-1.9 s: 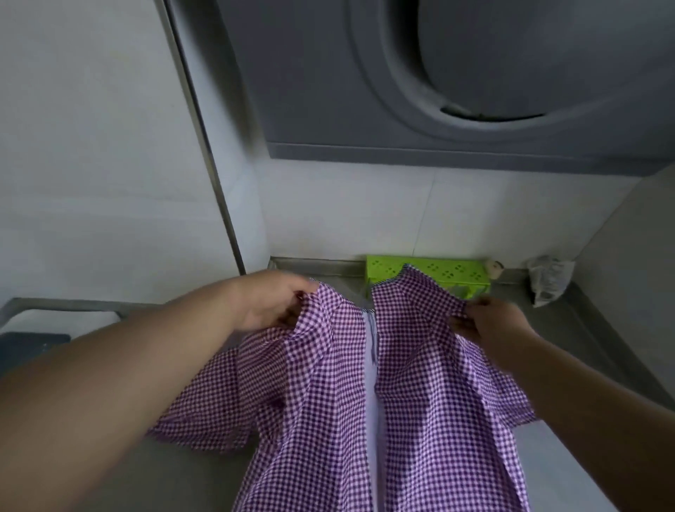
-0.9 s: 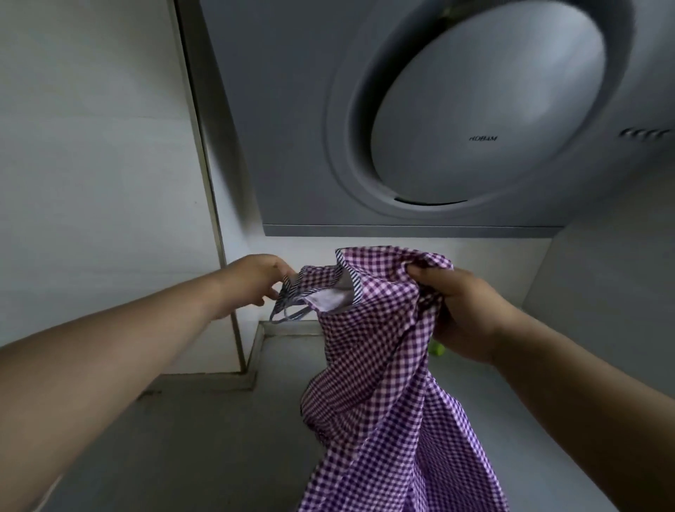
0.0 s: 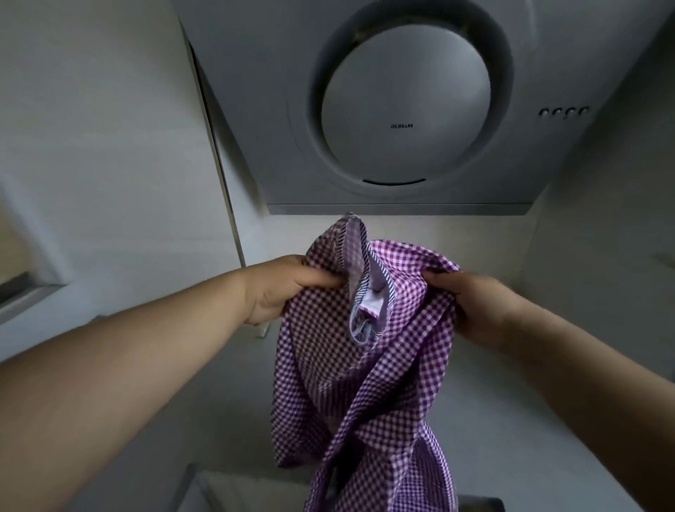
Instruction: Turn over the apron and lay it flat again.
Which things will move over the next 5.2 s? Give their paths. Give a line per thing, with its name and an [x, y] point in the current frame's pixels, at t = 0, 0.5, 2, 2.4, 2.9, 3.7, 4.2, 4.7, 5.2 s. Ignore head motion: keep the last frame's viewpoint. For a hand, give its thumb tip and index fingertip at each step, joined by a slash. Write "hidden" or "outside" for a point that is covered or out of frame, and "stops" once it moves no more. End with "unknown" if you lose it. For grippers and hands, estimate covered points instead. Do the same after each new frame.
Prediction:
purple checkered apron: [369, 385] [315, 452] outside [222, 473] [332, 405] [376, 418] [361, 420] [351, 413] [349, 410]
left hand: [345, 288]/[352, 287] [281, 314]/[273, 297] [153, 352]/[140, 378] [215, 337]/[208, 358] [335, 311]/[325, 324] [374, 330]/[369, 331] [315, 338]/[320, 331] [286, 336]/[297, 338] [317, 337]/[318, 330]
right hand: [423, 278]/[411, 280] [399, 331]/[393, 331] [285, 510]/[295, 509] [388, 427]/[397, 445] [488, 390]/[497, 393] [401, 398]/[398, 370] [404, 385]/[400, 357] [371, 387]/[376, 349] [374, 390]/[373, 349]

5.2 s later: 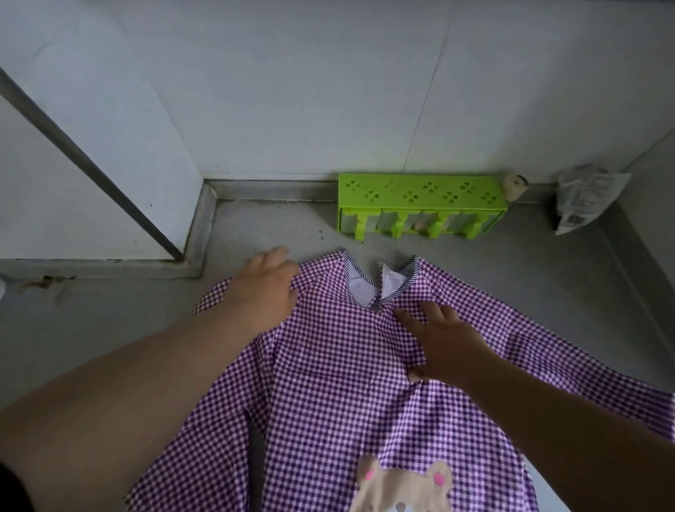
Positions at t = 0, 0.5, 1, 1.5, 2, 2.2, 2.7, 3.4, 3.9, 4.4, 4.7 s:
purple checkered apron: [369, 422] [385, 411] [376, 415] [376, 410] [374, 400] [373, 402] [365, 401] [368, 398] [363, 397] [364, 392] [372, 389]
left hand: [299, 289]/[298, 269] [392, 285]/[397, 283] [327, 293]/[328, 281] [277, 371]/[272, 325] [223, 426]/[188, 354] [190, 418]/[175, 360] [119, 386]/[134, 354] [177, 403]/[168, 378] [165, 352]/[178, 362] [171, 353]/[178, 319] [193, 368]/[181, 330]
right hand: [403, 376]/[397, 301] [407, 373]/[398, 308] [413, 379]/[413, 295] [353, 363]/[359, 305] [343, 387]/[359, 301] [342, 387]/[359, 303] [334, 384]/[358, 299] [333, 377]/[360, 296] [331, 373]/[360, 294] [330, 374]/[359, 293] [332, 363]/[356, 291]

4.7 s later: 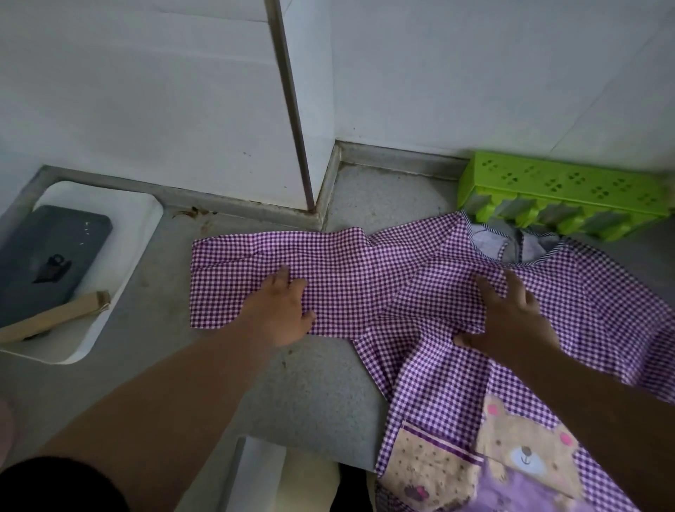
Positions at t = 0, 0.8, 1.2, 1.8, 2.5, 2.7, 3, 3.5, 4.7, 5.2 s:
purple checkered apron: [490, 369] [487, 362] [496, 360] [496, 377] [499, 386] [498, 383] [497, 379] [481, 358] [499, 370] [488, 364]
left hand: [313, 312]/[302, 277] [378, 354]/[375, 353] [408, 387]/[392, 370] [382, 445]/[377, 442] outside [366, 459]/[329, 478] [371, 388]/[369, 334] [424, 401]/[424, 325] [471, 426]/[468, 321] [470, 424]/[467, 328]
right hand: [448, 337]/[480, 272] [460, 384]/[499, 320] [476, 401]/[496, 319] [476, 397]/[498, 316] [480, 401]/[497, 317] [481, 401]/[498, 318] [482, 402]/[496, 322] [493, 385]/[493, 329] outside outside

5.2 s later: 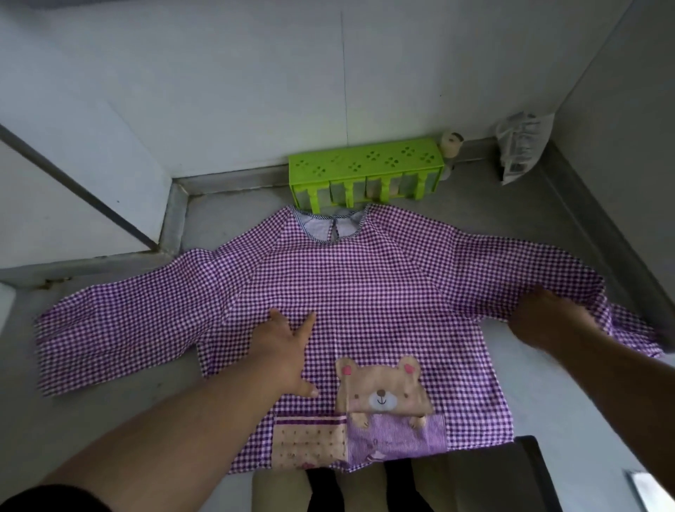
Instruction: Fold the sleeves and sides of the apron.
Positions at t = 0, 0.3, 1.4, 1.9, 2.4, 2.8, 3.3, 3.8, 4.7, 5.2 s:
purple checkered apron: [337, 333] [338, 334] [345, 331] [336, 335] [324, 337] [302, 336] [321, 336] [332, 335] [335, 336] [327, 338]
left hand: [323, 390]/[311, 308] [319, 376]/[311, 314] [144, 348]/[118, 337] [107, 355]/[114, 359] [74, 334]/[86, 327] [38, 285]/[46, 282] [78, 307]/[99, 311] [289, 338]/[300, 291] [230, 341]/[226, 322] [231, 349]/[235, 318]
right hand: [515, 312]/[530, 300] [373, 347]/[372, 290] [309, 346]/[305, 282] [307, 346]/[309, 282] [306, 348]/[304, 282] [295, 347]/[292, 284] [295, 342]/[305, 287] [365, 322]/[360, 307] [360, 320]/[344, 296] [370, 329]/[371, 319]

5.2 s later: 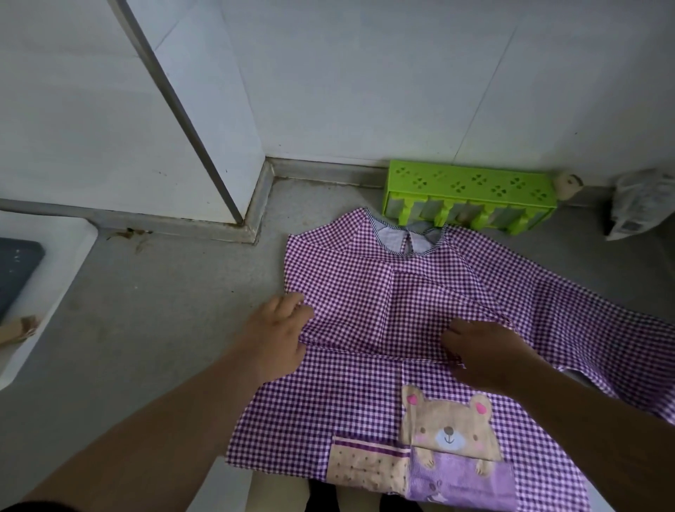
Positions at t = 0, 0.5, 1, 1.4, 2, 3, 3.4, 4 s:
purple checkered apron: [401, 359] [399, 359] [403, 357] [403, 357] [414, 356] [402, 363] [406, 362] [401, 360]
left hand: [301, 343]/[308, 313] [333, 317]/[310, 292] [399, 335]/[416, 311] [405, 330]/[425, 315] [416, 336]/[433, 320] [354, 267]/[348, 276] [336, 275]/[348, 266] [308, 296]/[305, 292]
right hand: [451, 362]/[448, 350] [479, 332]/[465, 309] [556, 353]/[557, 374] [632, 375]/[632, 407] outside/[674, 339] [465, 350]/[442, 357] [448, 337]/[443, 329] [452, 353]/[469, 293]

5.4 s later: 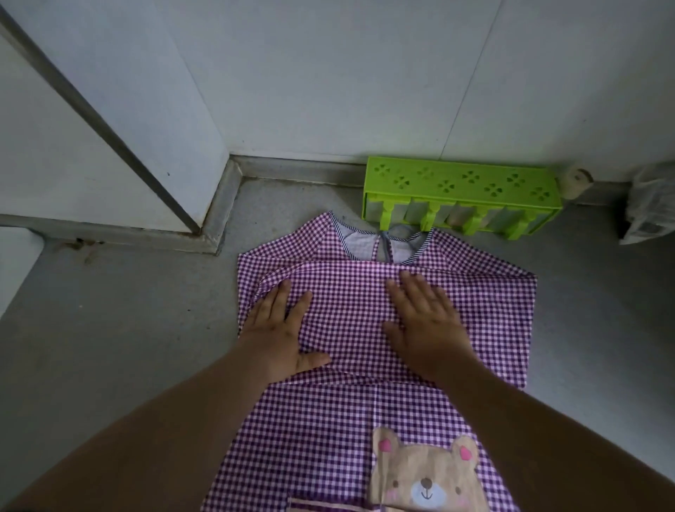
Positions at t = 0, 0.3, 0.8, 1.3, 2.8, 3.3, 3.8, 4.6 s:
purple checkered apron: [378, 389] [377, 387] [376, 388] [387, 371] [376, 427] [380, 431] [384, 436] outside
left hand: [329, 356]/[304, 288] [328, 355]/[304, 287] [342, 376]/[353, 319] [334, 350]/[348, 311] [198, 505]/[205, 461] unknown
right hand: [388, 320]/[396, 280] [456, 307]/[470, 276] [391, 384]/[392, 340] [384, 404]/[389, 354] outside/[357, 437] outside outside outside

